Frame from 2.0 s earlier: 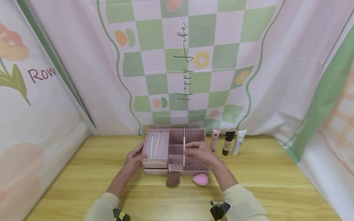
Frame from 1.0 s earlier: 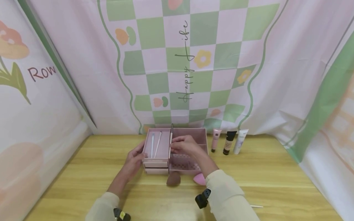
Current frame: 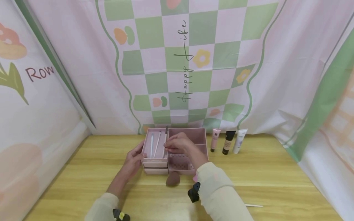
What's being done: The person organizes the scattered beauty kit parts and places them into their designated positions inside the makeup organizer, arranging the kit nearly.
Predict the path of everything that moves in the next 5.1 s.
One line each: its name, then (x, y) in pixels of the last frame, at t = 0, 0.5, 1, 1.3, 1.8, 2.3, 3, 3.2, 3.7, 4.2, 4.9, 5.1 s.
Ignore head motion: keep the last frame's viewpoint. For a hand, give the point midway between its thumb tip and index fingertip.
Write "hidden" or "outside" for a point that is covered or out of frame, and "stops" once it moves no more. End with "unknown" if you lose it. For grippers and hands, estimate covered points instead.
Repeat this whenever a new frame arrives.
long white makeup brush: (249, 205) (249, 205) (249, 205) (249, 205) (249, 205) (249, 205) (249, 205) (249, 205) (249, 205) (249, 205) (238, 205) (238, 204)
right hand: (172, 144) (170, 144) (171, 145) (171, 144) (170, 145) (180, 144) (197, 148) (204, 153) (223, 169) (237, 191) (245, 205) (246, 206)

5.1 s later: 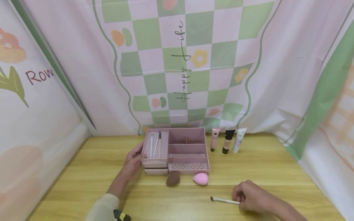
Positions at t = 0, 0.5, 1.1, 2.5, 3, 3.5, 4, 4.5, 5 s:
long white makeup brush: (236, 203) (237, 202) (234, 193) (205, 156) (193, 147) (187, 146) (187, 147) (188, 152) (187, 154)
right hand: (246, 205) (246, 205) (240, 195) (213, 157) (202, 150) (195, 147) (195, 148) (196, 153) (196, 155)

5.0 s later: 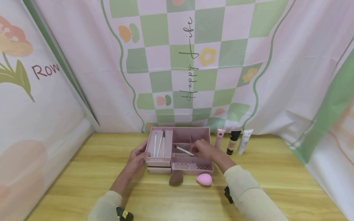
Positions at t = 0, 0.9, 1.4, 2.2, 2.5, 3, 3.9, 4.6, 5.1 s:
brown makeup sponge: (176, 178) (176, 178) (176, 178) (176, 178) (176, 178) (175, 178) (176, 176) (181, 166) (182, 163)
right hand: (200, 155) (200, 155) (200, 154) (197, 165) (191, 172) (184, 178) (186, 178) (191, 167) (193, 163)

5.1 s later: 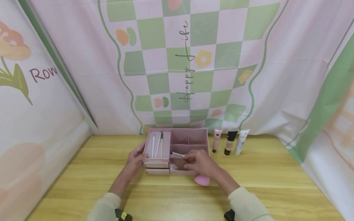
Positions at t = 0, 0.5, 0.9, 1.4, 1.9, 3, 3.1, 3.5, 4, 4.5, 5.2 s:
right hand: (191, 163) (188, 166) (188, 166) (189, 166) (193, 163) (210, 171) (211, 173) (211, 178) (212, 181) stops

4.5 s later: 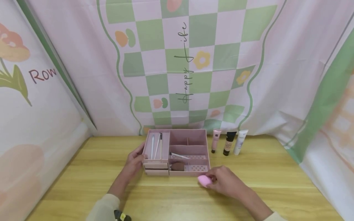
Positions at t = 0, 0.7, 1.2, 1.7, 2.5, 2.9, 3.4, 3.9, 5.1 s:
pink makeup sponge: (205, 180) (204, 179) (200, 167) (196, 164) stops
right hand: (213, 182) (212, 181) (209, 168) (205, 165) (205, 167) (205, 167) (206, 166) (222, 153) (253, 132)

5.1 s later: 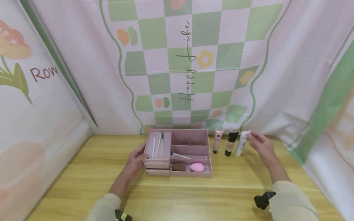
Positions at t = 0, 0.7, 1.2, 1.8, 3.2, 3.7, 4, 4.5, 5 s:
white cosmetic tube: (242, 143) (243, 143) (243, 142) (246, 136) (233, 125) (214, 127) (204, 129) (190, 130) (186, 136)
right hand: (256, 133) (250, 135) (251, 134) (255, 127) (240, 116) (222, 116) (211, 119) (197, 122) (193, 129)

